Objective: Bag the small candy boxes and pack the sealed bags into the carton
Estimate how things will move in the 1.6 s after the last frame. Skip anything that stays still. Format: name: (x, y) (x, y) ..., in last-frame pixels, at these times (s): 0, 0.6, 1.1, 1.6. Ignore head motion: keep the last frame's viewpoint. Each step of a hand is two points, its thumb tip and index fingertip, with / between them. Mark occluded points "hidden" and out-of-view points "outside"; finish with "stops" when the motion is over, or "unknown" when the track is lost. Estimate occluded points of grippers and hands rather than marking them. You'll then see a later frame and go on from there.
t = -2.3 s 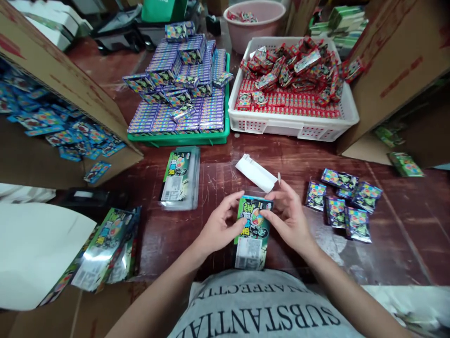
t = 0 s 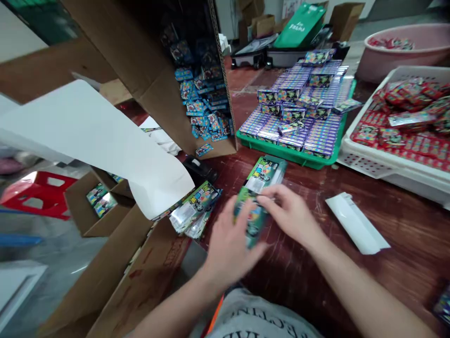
green printed plastic candy bag: (250, 216) (265, 202) (313, 255) (344, 249)
left hand: (262, 244)/(248, 200) (255, 191)/(261, 195) (318, 264)/(329, 262) (357, 275)/(345, 262)
right hand: (265, 203)/(265, 198) (285, 240)/(271, 228) (331, 222)/(320, 216) (389, 267)/(372, 253)

